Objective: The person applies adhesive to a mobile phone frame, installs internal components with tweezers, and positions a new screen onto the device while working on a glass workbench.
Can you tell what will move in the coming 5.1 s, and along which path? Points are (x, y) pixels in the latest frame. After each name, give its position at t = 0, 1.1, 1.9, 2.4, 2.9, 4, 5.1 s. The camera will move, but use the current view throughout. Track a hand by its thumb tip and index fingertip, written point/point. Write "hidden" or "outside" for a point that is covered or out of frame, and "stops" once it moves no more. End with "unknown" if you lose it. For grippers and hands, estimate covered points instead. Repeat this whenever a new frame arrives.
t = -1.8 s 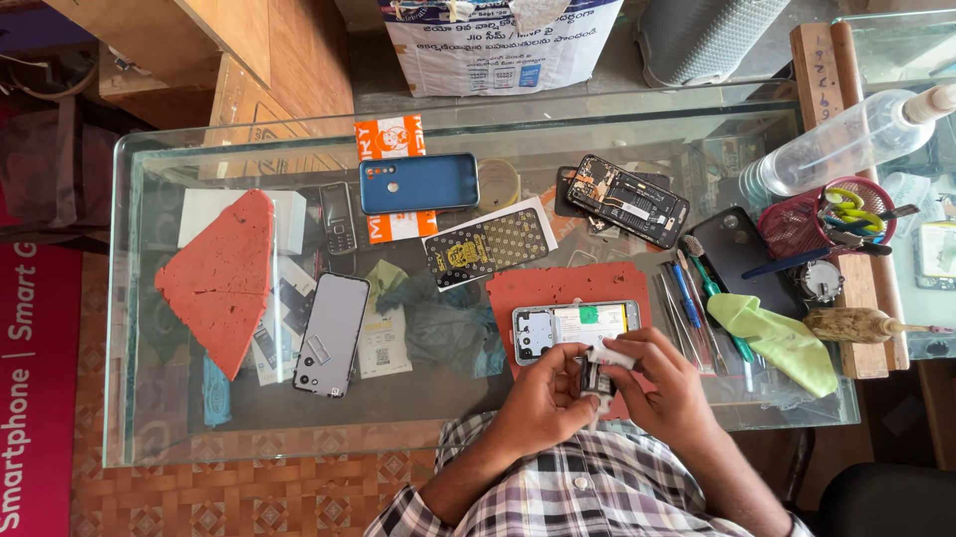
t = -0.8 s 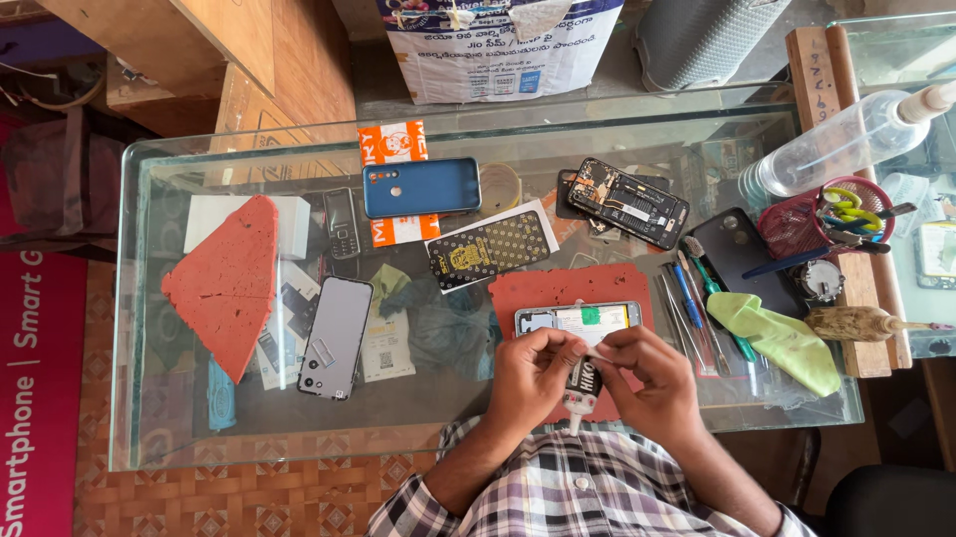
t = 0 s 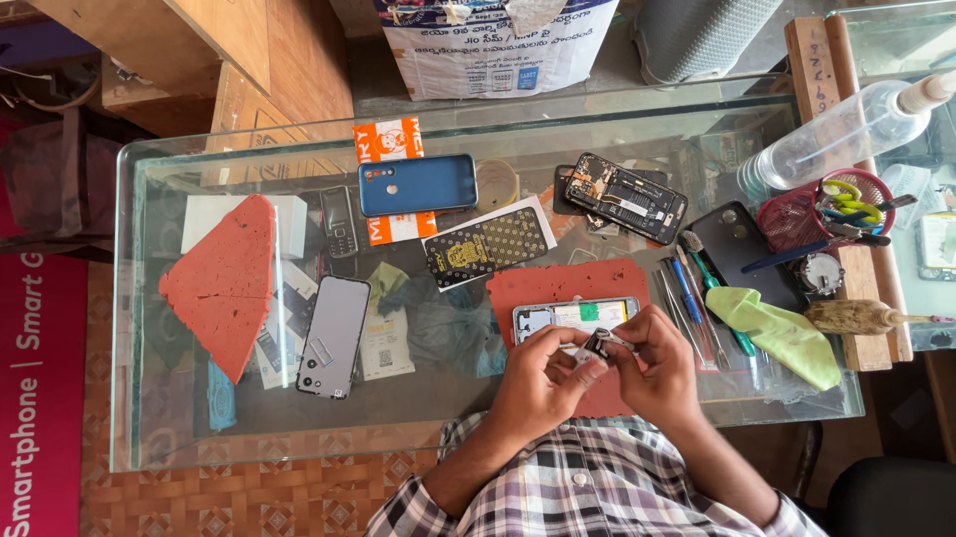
black and white glue tube: (595, 348) (588, 363) (583, 363) (613, 339) (564, 323) (577, 307) (576, 304)
small white glue cap: (568, 351) hidden hidden (443, 317) (430, 331) stops
left hand: (600, 367)/(591, 348) (553, 376)/(549, 369) (545, 358)/(539, 356) (451, 317)/(438, 318) (536, 371)/(497, 293) (521, 313)/(519, 308) (521, 310)/(518, 309)
right hand: (614, 345)/(617, 336) (587, 367)/(573, 360) (579, 371)/(565, 341) (609, 344)/(600, 318) (562, 330)/(562, 308) (570, 311)/(575, 304) (570, 309)/(576, 301)

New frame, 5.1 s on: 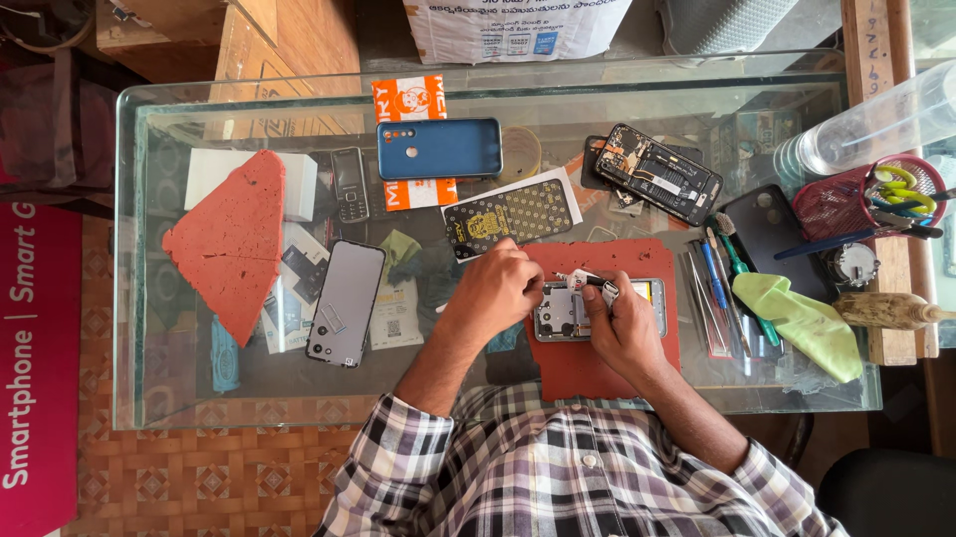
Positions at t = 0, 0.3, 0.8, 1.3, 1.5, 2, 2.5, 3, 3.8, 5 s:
left hand: (535, 287)/(532, 287) (534, 287)/(536, 282) (531, 284)/(529, 288) (531, 276)/(525, 281) (513, 267)/(506, 269) (530, 297)/(526, 295) (532, 306)/(528, 291) (532, 284)/(524, 282) (482, 287)/(463, 250) (534, 282)/(523, 287)

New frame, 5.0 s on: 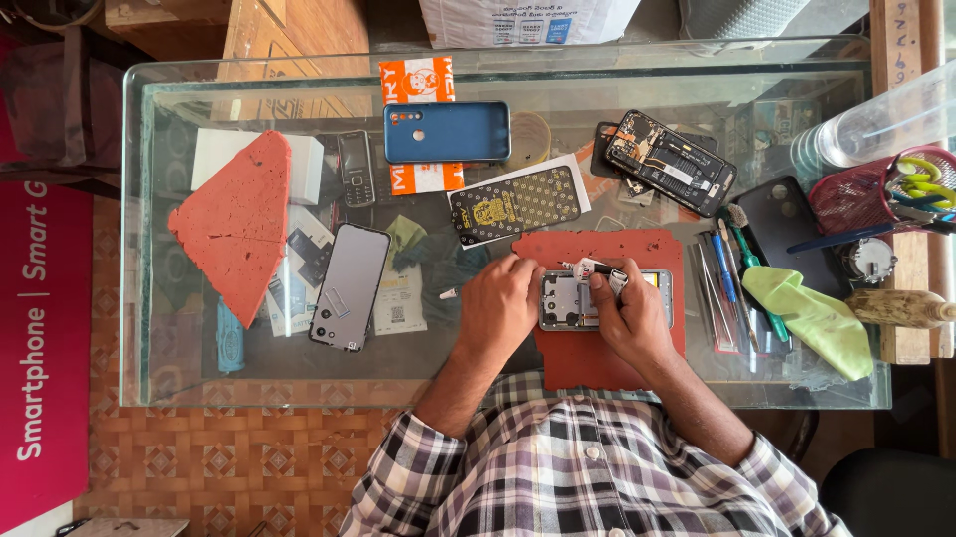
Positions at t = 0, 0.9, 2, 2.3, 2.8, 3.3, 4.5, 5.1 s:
black and white glue tube: (602, 272) (765, 264) (750, 246) stops
metal tweezers: (710, 291) (710, 291) (632, 306) (616, 321) (601, 327) (612, 317) stops
left hand: (542, 271)/(530, 276) (560, 339)/(548, 257) (570, 343)/(540, 256) (568, 343)/(561, 280) (540, 325)/(557, 302) (557, 341)/(524, 263) stops
right hand: (594, 277)/(599, 272) (756, 261)/(773, 249) (618, 326)/(627, 315) (604, 319)/(621, 320) (574, 333)/(567, 316) (576, 309)/(580, 303) stops

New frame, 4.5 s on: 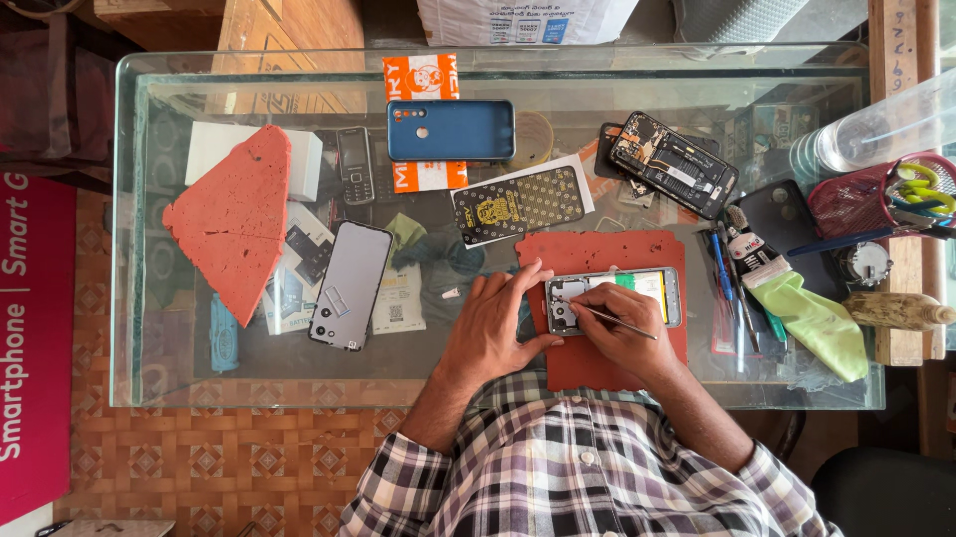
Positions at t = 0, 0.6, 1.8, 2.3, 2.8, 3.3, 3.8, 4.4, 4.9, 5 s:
black and white glue tube: (753, 252) (753, 252) (753, 252) (753, 252) (753, 252) (747, 244) (611, 333) (583, 333) (577, 328) (576, 325)
metal tweezers: (615, 321) (613, 321) (613, 319) (664, 309) (798, 299) (781, 304) (765, 308) stops
left hand: (561, 347)/(536, 261) (560, 346)/(535, 261) (560, 344)/(537, 260) (560, 325)/(537, 259) (538, 257)/(540, 246) (541, 271)/(537, 251) (540, 278)/(581, 281) (583, 322)/(569, 338) (575, 319)/(569, 324) (578, 319)/(569, 323)
right hand: (576, 311)/(580, 303) (576, 311)/(579, 301) (574, 313)/(578, 308) (623, 288)/(620, 277) (754, 328)/(801, 257) (741, 288)/(743, 260) (635, 350)/(630, 340) (579, 343)/(583, 314) (577, 338)/(574, 303) (576, 333)/(579, 314)

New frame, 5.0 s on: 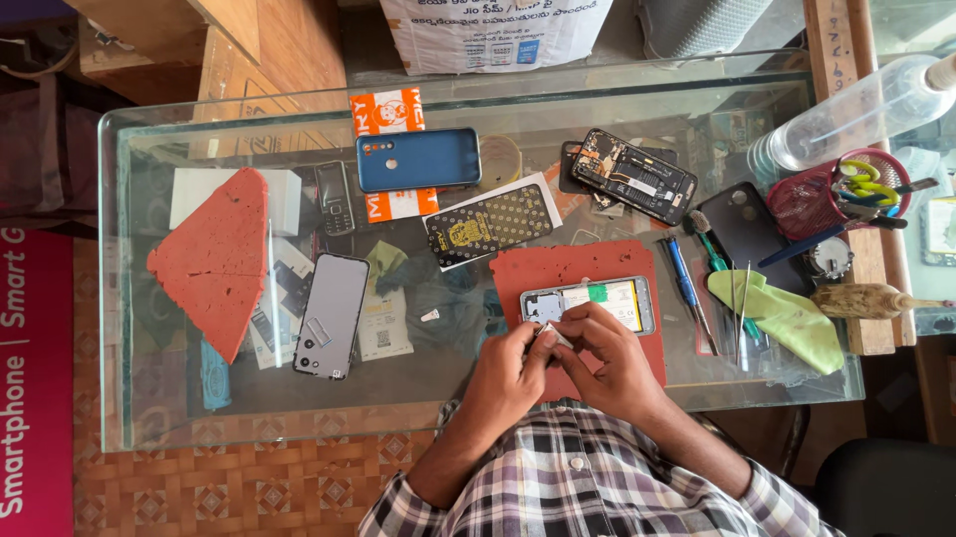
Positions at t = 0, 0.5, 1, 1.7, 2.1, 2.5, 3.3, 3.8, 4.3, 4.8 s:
black and white glue tube: (553, 340) (570, 344) (570, 347) (589, 315) (553, 307) (553, 304) (551, 318) (550, 328) (553, 335) (552, 338)
left hand: (555, 334)/(548, 339) (554, 371)/(551, 329) (550, 371)/(536, 358) (479, 328)/(468, 350) (543, 356)/(495, 282) stops
right hand: (556, 348)/(557, 329) (576, 350)/(560, 333) (576, 355)/(557, 338) (588, 325)/(577, 302) (557, 316)/(557, 295) (562, 315)/(557, 290) (569, 329)/(554, 304) (572, 339)/(554, 314) (571, 346)/(557, 319) (570, 350)/(557, 326)

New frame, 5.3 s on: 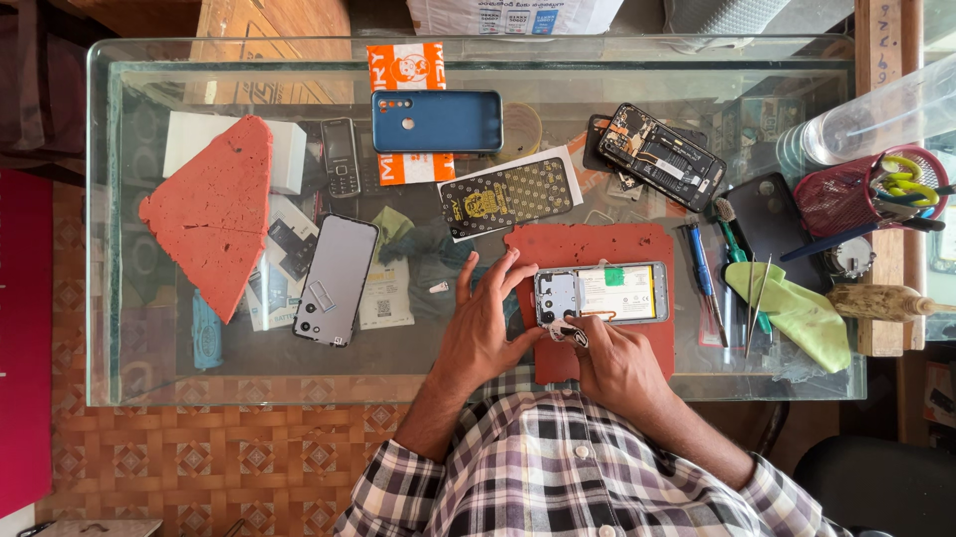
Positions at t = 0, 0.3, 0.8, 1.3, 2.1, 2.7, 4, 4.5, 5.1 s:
black and white glue tube: (571, 333) (575, 335) (592, 336) (615, 337) (650, 337) (639, 337) (706, 331) (704, 314) (698, 294)
left hand: (549, 334)/(511, 254) (547, 336)/(512, 253) (551, 335)/(518, 253) (552, 334)/(520, 256) (555, 331)/(524, 259) (557, 333)/(526, 259) stops
right hand: (582, 345)/(575, 321) (585, 347)/(582, 323) (602, 346)/(598, 323) (620, 344)/(621, 326) (650, 341)/(655, 327) (638, 342)/(645, 329) (708, 334)/(717, 329) (708, 320)/(711, 313) (703, 301)/(707, 290)

